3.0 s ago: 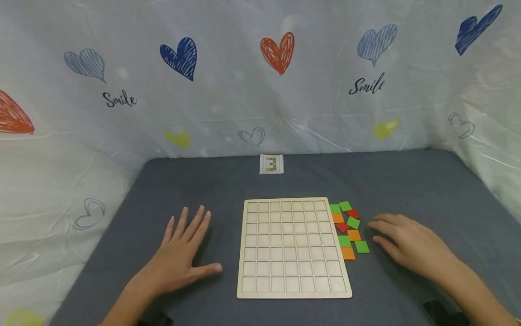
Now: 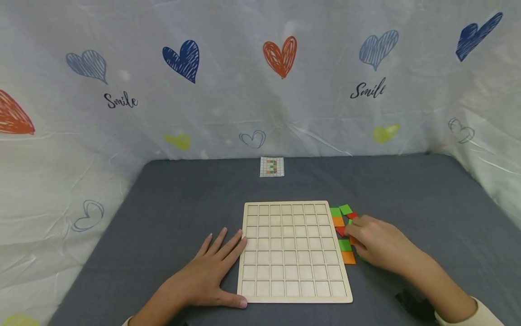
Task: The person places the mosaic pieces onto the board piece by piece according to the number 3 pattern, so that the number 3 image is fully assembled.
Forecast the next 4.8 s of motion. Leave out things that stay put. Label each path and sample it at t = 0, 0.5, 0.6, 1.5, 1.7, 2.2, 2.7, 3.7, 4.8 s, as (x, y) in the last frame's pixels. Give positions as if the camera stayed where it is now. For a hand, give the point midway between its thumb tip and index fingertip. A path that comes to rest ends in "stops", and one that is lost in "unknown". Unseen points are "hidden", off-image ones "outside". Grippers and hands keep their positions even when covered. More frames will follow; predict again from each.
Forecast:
orange square mosaic tile: (352, 238) (347, 234) (346, 233) (331, 230) (327, 228) (318, 225) (311, 222) (294, 216) (280, 221)
right hand: (349, 242) (345, 237) (344, 235) (329, 232) (325, 231) (317, 229) (311, 225) (290, 218) (278, 224)

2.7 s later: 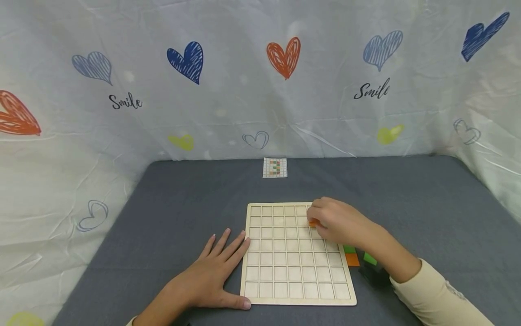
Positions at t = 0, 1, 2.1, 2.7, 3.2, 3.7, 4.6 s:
orange square mosaic tile: (314, 223) (297, 217) (283, 222) stops
right hand: (314, 226) (294, 220) (281, 225) (276, 226) (278, 228) (295, 237) (344, 213)

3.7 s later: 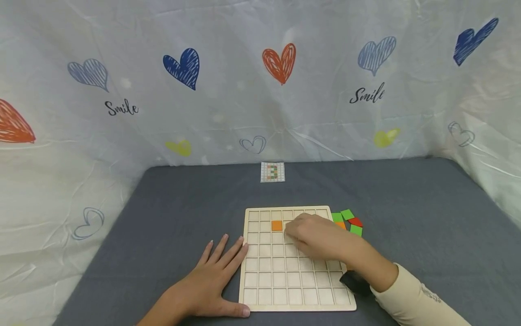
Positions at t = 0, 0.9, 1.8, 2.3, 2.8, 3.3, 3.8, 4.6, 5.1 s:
green square mosaic tile: (348, 215) (345, 215) (338, 210) (318, 213) (306, 223) (300, 226) (296, 226) (290, 226) (290, 227)
right hand: (293, 241) (341, 216) (332, 213) (315, 216) (305, 223) (301, 227) (298, 227) (291, 230) (288, 234)

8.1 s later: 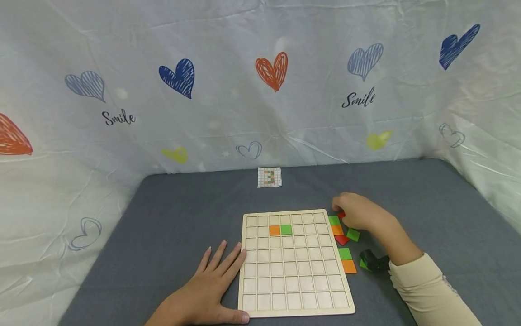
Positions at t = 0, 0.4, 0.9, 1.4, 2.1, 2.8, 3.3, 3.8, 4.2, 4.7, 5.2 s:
red quarter-circle mosaic tile: (342, 215) (343, 215) (342, 214) (343, 214) (334, 216) (317, 222) (310, 226) (304, 228) (301, 230) stops
right hand: (339, 217) (342, 217) (346, 217) (347, 216) (333, 220) (316, 226) (310, 230) (304, 231) stops

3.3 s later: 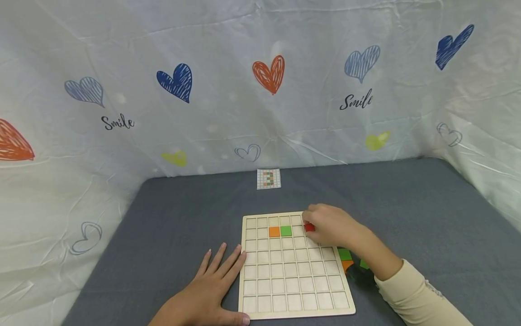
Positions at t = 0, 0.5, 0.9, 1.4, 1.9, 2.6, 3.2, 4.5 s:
red quarter-circle mosaic tile: (309, 227) (303, 229) (301, 231) stops
right hand: (309, 232) (303, 232) (301, 233) (304, 235) (302, 235) (302, 237) (302, 240) (354, 265)

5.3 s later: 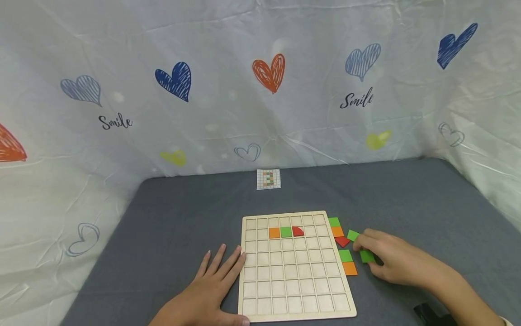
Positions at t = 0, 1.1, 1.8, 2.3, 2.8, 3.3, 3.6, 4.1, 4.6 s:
green square mosaic tile: (367, 256) (345, 248) (336, 247) (333, 247) (329, 244) (319, 241) (316, 242) (308, 244) (301, 245)
right hand: (359, 258) (342, 253) (334, 252) (332, 250) (326, 247) (317, 245) (314, 245) (305, 247) (299, 249)

